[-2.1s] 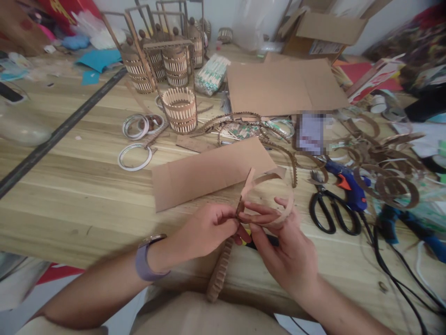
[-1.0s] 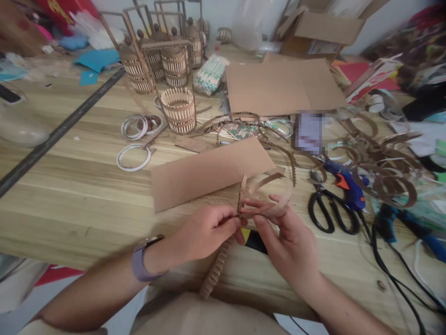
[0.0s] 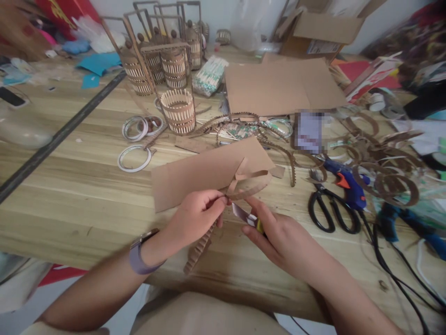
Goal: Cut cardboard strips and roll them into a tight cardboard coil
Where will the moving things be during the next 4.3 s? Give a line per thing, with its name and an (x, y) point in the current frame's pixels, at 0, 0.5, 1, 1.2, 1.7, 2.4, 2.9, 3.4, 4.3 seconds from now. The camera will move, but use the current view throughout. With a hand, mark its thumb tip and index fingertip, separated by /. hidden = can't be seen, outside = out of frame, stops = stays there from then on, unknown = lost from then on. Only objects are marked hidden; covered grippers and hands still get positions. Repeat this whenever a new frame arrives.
corrugated cardboard strip: (201, 246) (200, 249) (197, 250) (196, 249) (197, 251) (197, 254) (192, 268) (193, 268) (209, 259)
thin curled brown paper strip: (252, 190) (257, 199) (257, 199) (257, 198) (255, 191) (260, 193) (284, 204) (279, 199) (293, 212)
black and yellow utility knife: (258, 224) (255, 224) (258, 226) (258, 226) (260, 223) (262, 225) (269, 234) stops
left hand: (225, 197)/(225, 216) (229, 205)/(226, 225) (228, 205)/(225, 224) (229, 206)/(225, 226) (230, 205)/(224, 226) (230, 204)/(232, 215) (240, 221)/(240, 229) (242, 225)/(242, 232) (246, 223)/(252, 234)
right hand: (247, 223)/(240, 197) (247, 224)/(237, 209) (250, 227)/(240, 213) (250, 225)/(239, 212) (249, 222)/(235, 210) (244, 216)/(241, 205) (247, 217)/(245, 218) (251, 213)/(249, 216) (251, 220)/(249, 227)

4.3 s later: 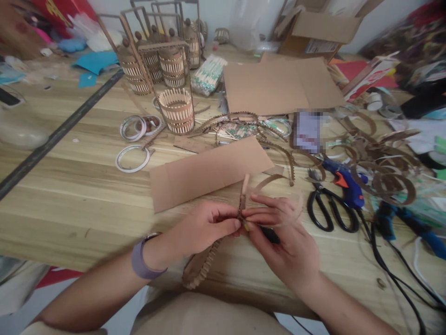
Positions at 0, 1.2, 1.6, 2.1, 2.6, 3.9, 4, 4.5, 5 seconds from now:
corrugated cardboard strip: (208, 260) (187, 276) (187, 274) (186, 273) (190, 246) (184, 260) stops
thin curled brown paper strip: (293, 212) (302, 210) (291, 212) (292, 207) (241, 181) (248, 187) (249, 186) (246, 187) (250, 187)
black and yellow utility knife: (269, 234) (269, 234) (269, 234) (269, 234) (258, 229) (250, 217) (250, 217) (261, 219) (262, 222)
left hand: (245, 224)/(251, 234) (239, 218)/(243, 229) (240, 215)/(236, 232) (241, 218)/(236, 233) (226, 192)/(231, 209) (230, 201)/(222, 221) (230, 201)/(222, 222) (230, 201)/(227, 217) (229, 202)/(229, 214)
right hand: (250, 220)/(249, 227) (253, 219)/(250, 225) (245, 219)/(245, 223) (253, 218)/(249, 221) (243, 234)/(248, 216) (247, 221)/(233, 204) (248, 220)/(233, 203) (250, 215)/(241, 198) (244, 214)/(243, 204)

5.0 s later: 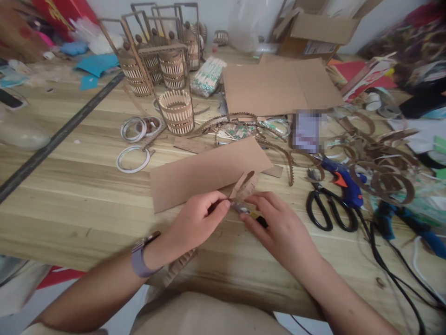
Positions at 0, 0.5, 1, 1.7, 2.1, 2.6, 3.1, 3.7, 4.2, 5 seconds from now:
corrugated cardboard strip: (183, 260) (176, 273) (179, 277) (195, 275) (196, 274) (195, 272) (191, 273) (184, 276) (181, 274) (180, 277)
thin curled brown paper strip: (249, 187) (261, 193) (267, 201) (262, 207) (267, 200) (269, 199) (269, 205) (269, 205) (276, 205) (270, 207)
black and yellow utility knife: (261, 221) (268, 233) stops
left hand: (228, 201)/(228, 214) (239, 218)/(238, 229) (239, 226)/(236, 236) (242, 221)/(241, 238) (239, 221)/(238, 240) (243, 220)/(244, 231) (235, 219)/(237, 237) (235, 218)/(237, 235) (234, 220)/(236, 238) (229, 218)/(232, 233)
right hand: (243, 213)/(242, 204) (246, 216)/(245, 217) (249, 215)/(250, 224) (247, 220)/(246, 225) (250, 218)/(248, 224) (249, 220)/(247, 226) (253, 219)/(250, 226) (246, 219)/(244, 225) (252, 220)/(251, 226) (247, 224)/(243, 230)

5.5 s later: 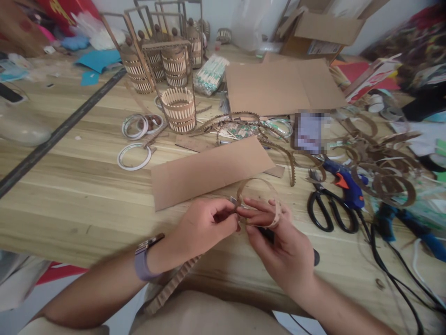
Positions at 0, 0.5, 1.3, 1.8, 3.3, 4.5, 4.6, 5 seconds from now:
corrugated cardboard strip: (181, 273) (178, 271) (182, 269) (189, 263) (182, 267) (178, 272) (176, 273) (171, 272)
left hand: (235, 217)/(240, 225) (229, 221)/(233, 233) (234, 213)/(245, 222) (236, 211)/(244, 223) (233, 214)/(242, 222) (231, 208)/(240, 216) (230, 209)/(238, 217) (232, 209)/(242, 210)
right hand: (249, 224)/(248, 229) (253, 213)/(248, 218) (248, 222)/(248, 228) (248, 224)/(246, 231) (245, 220)/(242, 220) (251, 218)/(242, 212) (253, 217)/(243, 212) (254, 218)/(247, 217)

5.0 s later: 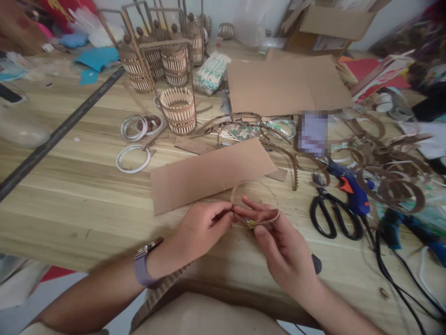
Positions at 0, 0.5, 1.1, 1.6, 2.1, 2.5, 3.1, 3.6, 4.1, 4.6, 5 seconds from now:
corrugated cardboard strip: (169, 279) (162, 280) (174, 265) (188, 250) (228, 216) (211, 179) (169, 217) (131, 234) (181, 223) (178, 224) (188, 227)
thin curled brown paper strip: (276, 212) (273, 210) (317, 186) (385, 146) hidden hidden hidden hidden hidden hidden hidden
black and yellow utility knife: (254, 227) (254, 227) (254, 227) (254, 227) (254, 227) (254, 227) (267, 222) (292, 212) stops
thin white tape roll: (134, 128) (134, 128) (134, 128) (134, 128) (134, 128) (134, 128) (134, 128) (134, 128) (134, 128) (130, 123) (219, 160)
left hand: (232, 214)/(242, 215) (232, 215)/(240, 219) (230, 201)/(235, 202) (229, 201)/(231, 192) (238, 223)/(240, 217) (154, 170)/(154, 170) (227, 204)/(235, 207) (230, 216)/(232, 216) (162, 140)/(161, 141) (136, 131)/(135, 135) (207, 175)/(208, 173)
right hand: (254, 225)/(247, 225) (258, 218)/(254, 226) (308, 191)/(301, 194) (357, 160)/(363, 166) (262, 194)/(260, 204) (284, 180)/(279, 193) (261, 219)/(258, 208) (244, 216)/(235, 213) (244, 220)/(235, 220) (241, 220)/(233, 222) (239, 222)/(230, 227)

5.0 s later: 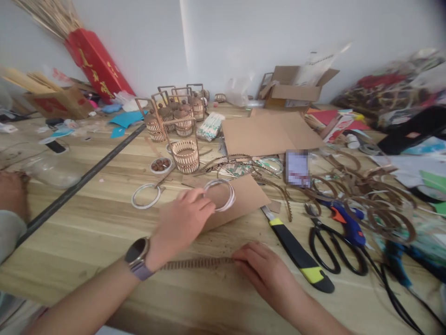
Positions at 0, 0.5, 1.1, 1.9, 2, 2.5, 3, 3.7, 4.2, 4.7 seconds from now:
corrugated cardboard strip: (192, 263) (169, 258) (170, 252) (169, 263) (167, 266) (166, 266) (167, 265) (168, 260) (167, 268) (160, 274)
thin white tape roll: (219, 195) (229, 204) stops
left hand: (209, 209)/(209, 207) (240, 246)/(245, 259) (239, 249)/(238, 262) (240, 252)/(243, 261) (240, 253)/(245, 259) (239, 251)/(242, 258) (240, 253)/(243, 259) (239, 250)/(242, 257) (242, 256)/(243, 267) (241, 256)/(241, 272)
right hand: (241, 257)/(233, 263) (250, 246)/(246, 252) (245, 246)/(238, 248) (248, 245)/(244, 251) (250, 245)/(244, 250) (248, 247)/(240, 246) (247, 249)/(246, 254) (247, 248)/(243, 249) (251, 249)/(251, 259) (250, 255)/(247, 261)

